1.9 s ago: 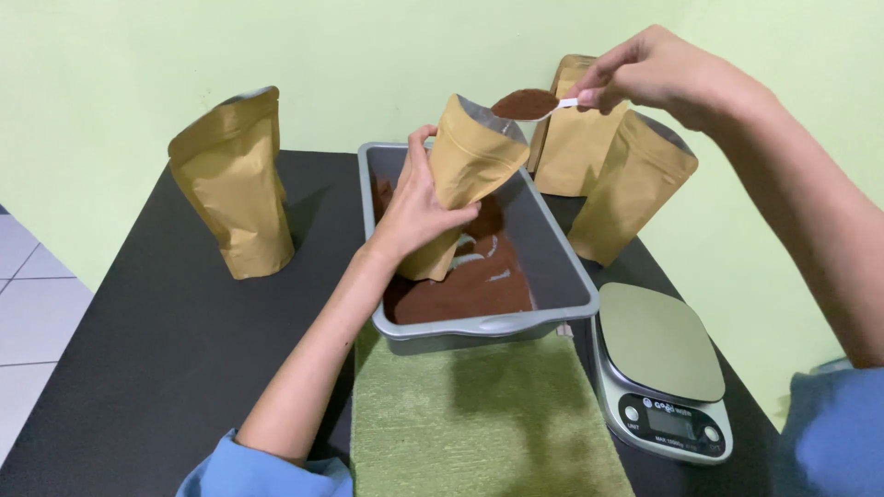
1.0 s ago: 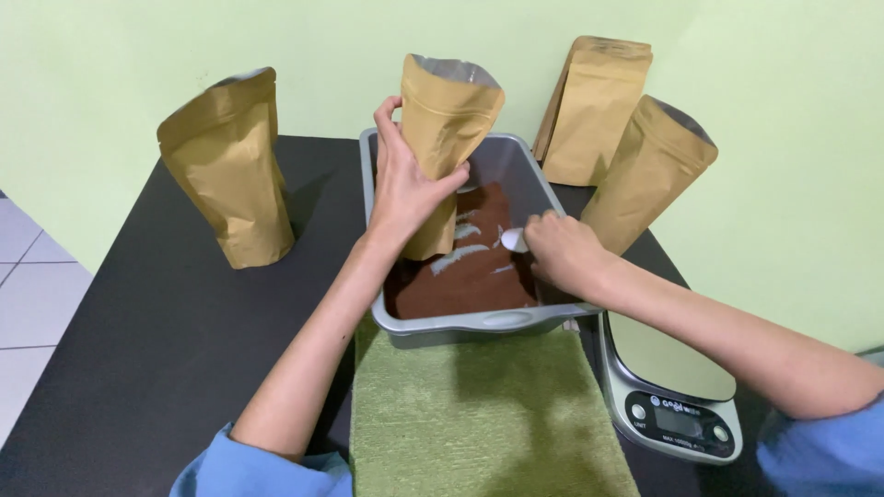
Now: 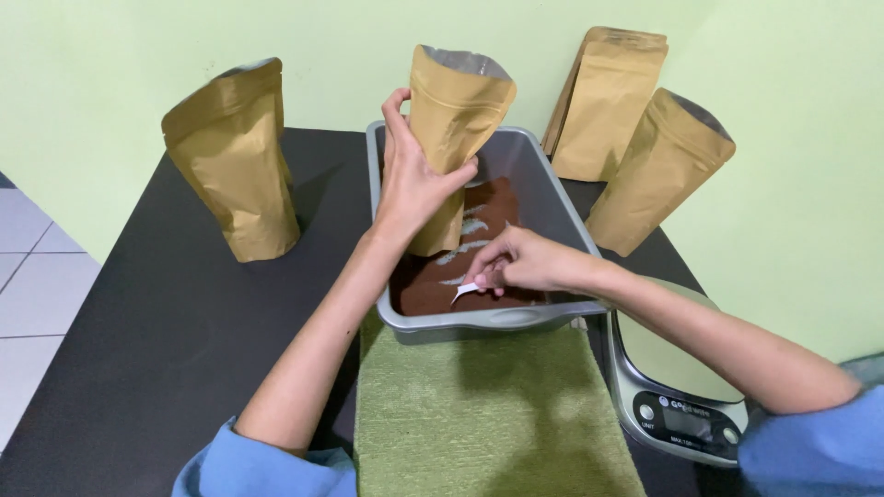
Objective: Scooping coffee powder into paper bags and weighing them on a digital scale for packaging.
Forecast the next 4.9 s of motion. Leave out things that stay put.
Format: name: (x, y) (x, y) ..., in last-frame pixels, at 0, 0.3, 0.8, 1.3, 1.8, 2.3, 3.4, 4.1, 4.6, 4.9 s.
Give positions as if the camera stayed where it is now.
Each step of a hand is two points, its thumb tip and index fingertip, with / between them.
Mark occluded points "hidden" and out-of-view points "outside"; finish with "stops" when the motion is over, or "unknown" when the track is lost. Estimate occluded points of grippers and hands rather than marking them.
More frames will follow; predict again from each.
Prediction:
white plastic spoon: (470, 289) (517, 243) (621, 88) (523, 104) (576, 286) (605, 290) stops
brown paper zip pouch: (449, 142) (448, 146) (465, 159) (468, 164) (453, 143) (502, 133) (567, 381) (752, 269) (745, 267) (745, 267)
left hand: (475, 160)/(415, 97) (475, 163)/(418, 97) (486, 184)/(446, 112) (491, 189)/(450, 114) (484, 165)/(431, 94) (578, 141)/(480, 21) (564, 474)/(520, 347) (522, 461)/(547, 376) (520, 490)/(542, 370) outside/(530, 372)
right hand: (491, 277)/(470, 292) (535, 237)/(520, 244) (656, 89)/(640, 89) (587, 81)/(536, 97) (598, 276)/(592, 287) (622, 219)/(596, 207) (594, 436)/(609, 422) (770, 312)/(764, 334) (584, 475)/(579, 428) (560, 469)/(546, 431)

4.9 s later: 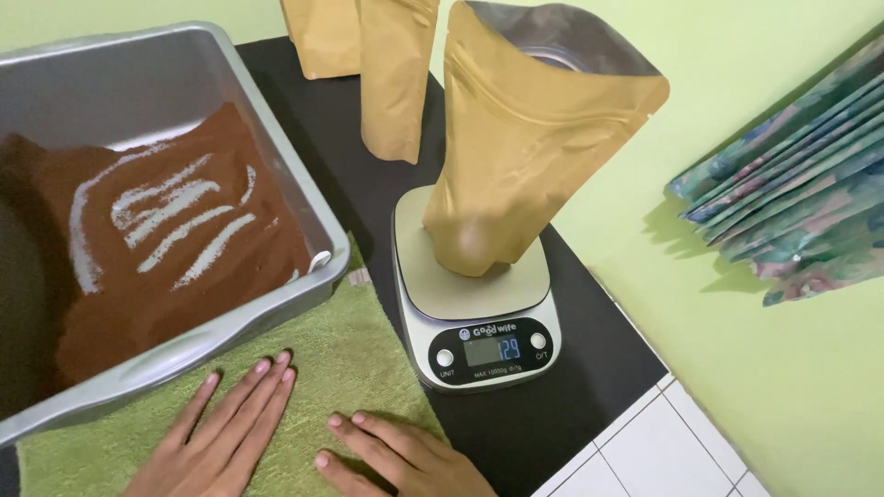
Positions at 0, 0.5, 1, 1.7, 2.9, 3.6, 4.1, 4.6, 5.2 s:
white plastic spoon: (318, 261) (318, 261) (318, 261) (318, 261) (307, 248) (170, 140) outside outside outside
brown paper zip pouch: (518, 148) (518, 148) (518, 148) (495, 89) outside (71, 139) (66, 115) (72, 114) (11, 103)
left hand: outside/(290, 380) outside/(292, 370) outside/(297, 387) outside (62, 202)/outside (76, 248)/outside (92, 226)/outside (100, 219)/outside (65, 200)/outside

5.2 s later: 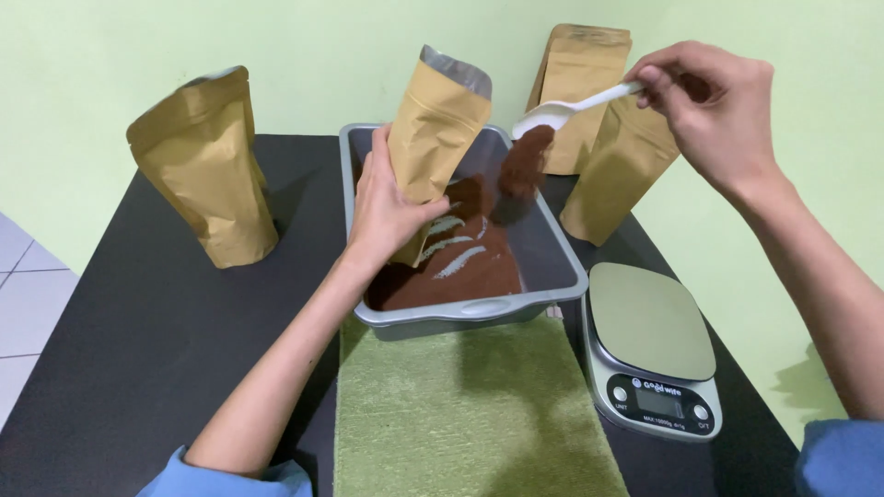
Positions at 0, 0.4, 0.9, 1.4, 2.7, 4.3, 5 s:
white plastic spoon: (587, 102) (561, 102) (530, 102) (590, 94) hidden (577, 278) (577, 278)
brown paper zip pouch: (431, 149) (465, 167) (457, 161) (437, 157) (548, 345) (709, 258) (709, 258)
left hand: (447, 201)/(400, 130) (458, 222)/(439, 134) (457, 221)/(432, 134) (450, 210)/(413, 137) (559, 444)/(501, 305) (501, 478)/(507, 376) (481, 439)/(483, 379)
right hand: (643, 71)/(631, 80) (532, 96)/(514, 105) (549, 70)/(540, 91) (641, 79)/(630, 92) (588, 390)/(578, 371) (512, 433)/(491, 410) unknown

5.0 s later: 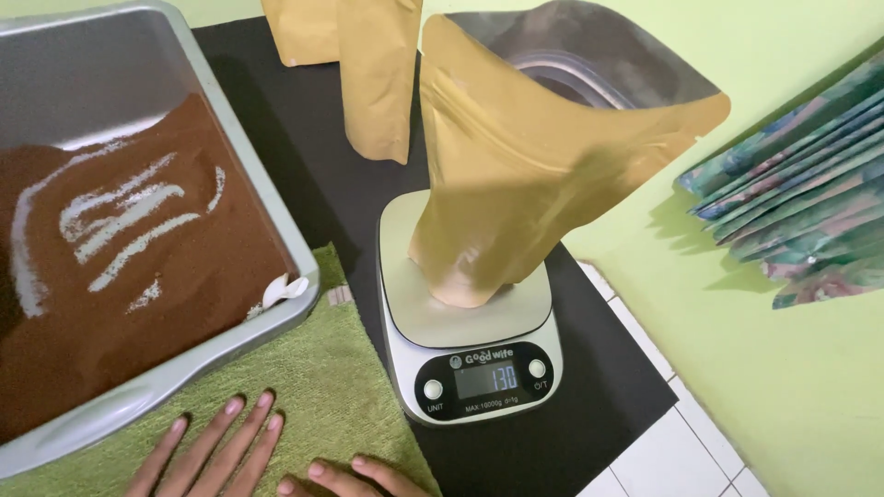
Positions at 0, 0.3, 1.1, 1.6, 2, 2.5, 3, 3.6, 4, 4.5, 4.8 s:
brown paper zip pouch: (522, 168) (522, 168) (611, 184) (240, 447) outside outside outside outside outside outside outside
left hand: outside/(276, 415) outside/(293, 422) outside outside outside outside outside outside outside outside outside

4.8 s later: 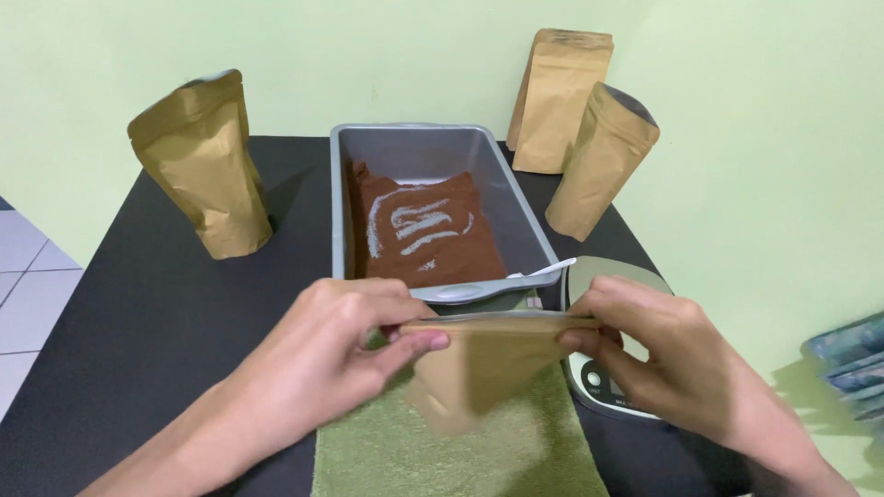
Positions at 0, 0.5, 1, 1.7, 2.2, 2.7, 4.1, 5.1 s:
white plastic spoon: (546, 269) (546, 269) (546, 269) (546, 269) (546, 269) (503, 281) (404, 238) (457, 241)
brown paper zip pouch: (481, 364) (471, 389) (340, 330) (214, 224) stops
brown paper zip pouch: (601, 162) (601, 162) (601, 162) (604, 163) (518, 131) (365, 85) (335, 83) (351, 94)
left hand: (446, 347)/(440, 347) (441, 357)/(453, 373) (237, 294)/(250, 288) (179, 216)/(104, 150) (558, 223)/(451, 44) (421, 115)/(291, 53) (400, 107)/(262, 61) (408, 116)/(285, 66)
right hand: (570, 337)/(577, 341) (491, 362)/(496, 354) (581, 278)/(584, 280) (643, 120)/(649, 129) (562, 73)/(570, 80) (504, 280)/(538, 283) (412, 241)/(410, 242) (486, 234)/(491, 241)

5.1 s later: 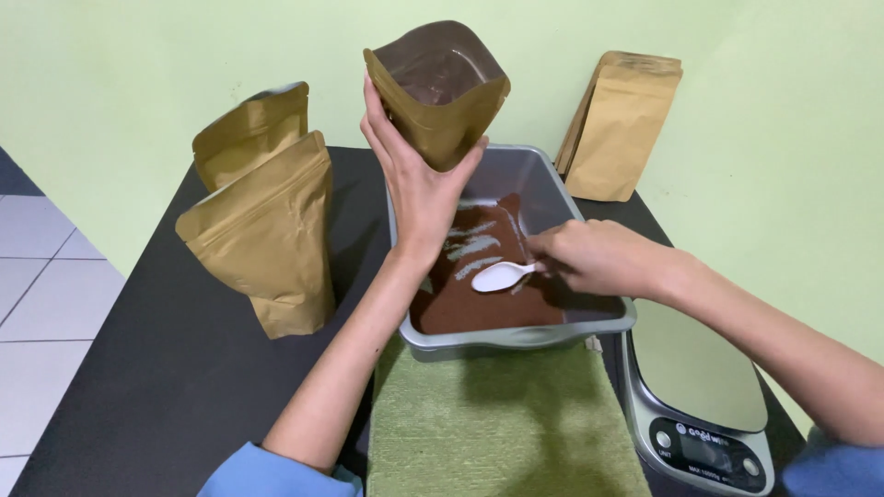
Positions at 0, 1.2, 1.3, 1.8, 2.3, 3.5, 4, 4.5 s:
white plastic spoon: (522, 271) (494, 212) (483, 242) (498, 254) (514, 265) (504, 290) (605, 184) (552, 125)
brown paper zip pouch: (438, 113) (429, 109) (422, 107) (430, 108) (457, 122) (479, 159) (483, 163) (503, 167)
left hand: (487, 137)/(367, 79) (483, 133)/(355, 79) (478, 129)/(343, 87) (484, 130)/(353, 79) (500, 152)/(397, 82) (503, 192)/(444, 105) (503, 194)/(450, 113) (519, 208)/(474, 114)
right hand: (549, 263)/(555, 271) (524, 219)/(512, 218) (505, 241)/(493, 248) (486, 237)/(475, 236) (549, 276)/(535, 272) (525, 280)/(510, 286) (639, 183)/(615, 187) (581, 119)/(558, 115)

